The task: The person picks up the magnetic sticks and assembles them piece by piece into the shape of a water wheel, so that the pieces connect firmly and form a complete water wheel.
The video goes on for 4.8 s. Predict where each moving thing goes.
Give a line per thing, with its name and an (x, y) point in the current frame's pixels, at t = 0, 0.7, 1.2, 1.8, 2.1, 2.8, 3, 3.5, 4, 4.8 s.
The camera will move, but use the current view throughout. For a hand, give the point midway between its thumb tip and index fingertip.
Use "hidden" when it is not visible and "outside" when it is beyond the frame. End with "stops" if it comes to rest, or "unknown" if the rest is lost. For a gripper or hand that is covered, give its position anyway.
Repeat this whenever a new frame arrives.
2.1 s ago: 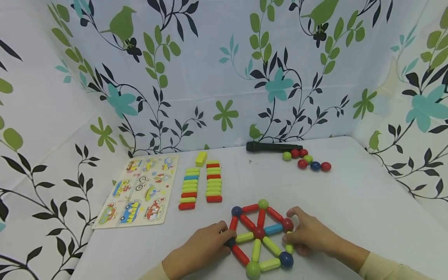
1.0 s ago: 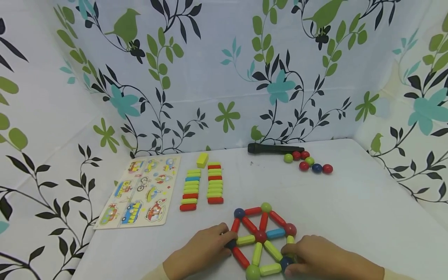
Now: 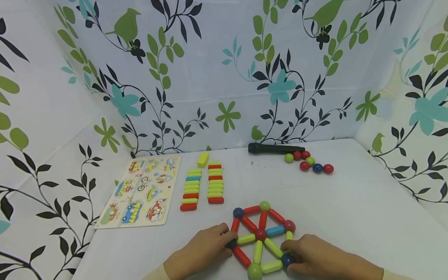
hexagonal magnetic stick wheel: (260, 235) (261, 232) (261, 221) (260, 218) (259, 218) (258, 218) (259, 218) (259, 218) (259, 217) (267, 223)
left hand: (232, 248) (233, 248) (238, 247) (239, 248) (239, 248) (239, 244) (238, 243) (237, 238) (241, 201) (236, 215)
right hand: (278, 261) (278, 253) (281, 226) (280, 224) (278, 224) (277, 222) (277, 222) (277, 215) (278, 211) (276, 201)

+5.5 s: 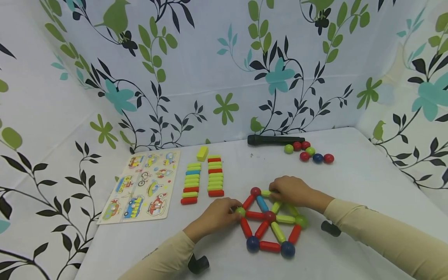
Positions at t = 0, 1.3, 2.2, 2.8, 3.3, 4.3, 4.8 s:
red magnetic stick: (216, 194) (216, 194) (216, 194) (216, 194) (218, 193) (267, 204) (271, 209)
left hand: (239, 212) (240, 215) (240, 215) (238, 214) (216, 194) (264, 210) (267, 211)
right hand: (266, 196) (275, 187) (275, 193) (283, 184) (291, 177) (298, 183) (297, 184)

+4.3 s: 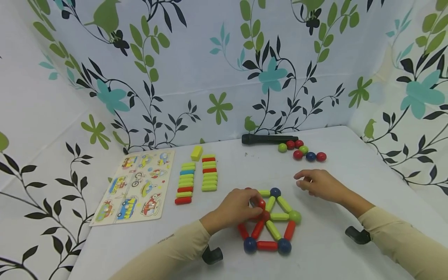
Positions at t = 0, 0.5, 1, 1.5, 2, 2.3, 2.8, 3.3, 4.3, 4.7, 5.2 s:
dark blue magnetic ball: (311, 156) (311, 156) (311, 156) (311, 156) (310, 157) (309, 157) (296, 166) (268, 186) (265, 200) stops
left hand: (258, 208) (261, 210) (237, 194) (220, 204) (232, 218) (232, 218) (233, 217) (232, 217) (233, 217) (217, 191) (207, 191)
right hand: (292, 181) (290, 183) (290, 182) (298, 170) (307, 157) (305, 158) (290, 166) (261, 186) (258, 202) (261, 195) (274, 190)

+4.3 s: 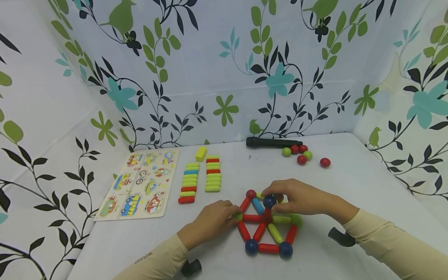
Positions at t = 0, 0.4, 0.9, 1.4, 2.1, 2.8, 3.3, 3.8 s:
lime green magnetic stick: (213, 189) (213, 189) (215, 191) (215, 194) (226, 190) (254, 184) (250, 186) (250, 186)
left hand: (236, 218) (221, 192) (211, 191) (212, 194) (226, 193) (248, 187) (222, 181) (212, 187)
right hand: (262, 204) (266, 197) (278, 192) (281, 194) (282, 196) (283, 199) (285, 201) (284, 203)

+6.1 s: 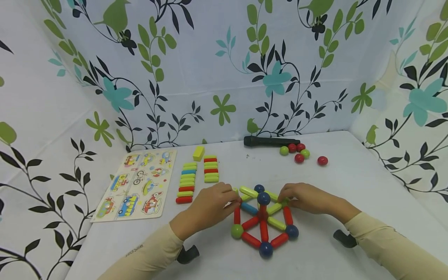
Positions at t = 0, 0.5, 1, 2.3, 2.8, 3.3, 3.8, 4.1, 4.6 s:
hexagonal magnetic stick wheel: (262, 216) (262, 216) (262, 216) (262, 216) (262, 216) (260, 218) (252, 222) stops
red magnetic ball: (323, 161) (316, 156) (309, 151) (232, 185) (223, 189) stops
left hand: (236, 205) (234, 232) (235, 231) (235, 231) (236, 232) (237, 233) (225, 239) stops
right hand: (279, 206) (308, 159) (292, 153) (228, 185) (237, 176) (241, 170) (228, 175) (211, 179) (210, 185)

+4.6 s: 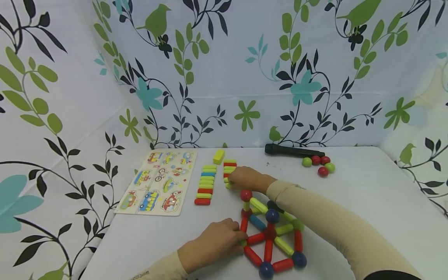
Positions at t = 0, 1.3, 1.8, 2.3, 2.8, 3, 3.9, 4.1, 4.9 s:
lime green magnetic stick: (230, 185) (275, 196) stops
lime green magnetic stick: (227, 180) (227, 180) (227, 180) (227, 180) (229, 181) (231, 183) (274, 185) (272, 183) (277, 201)
right hand: (229, 189) (269, 196) (270, 186) (234, 172) (227, 186) (230, 188) (267, 186) (266, 185) (272, 191)

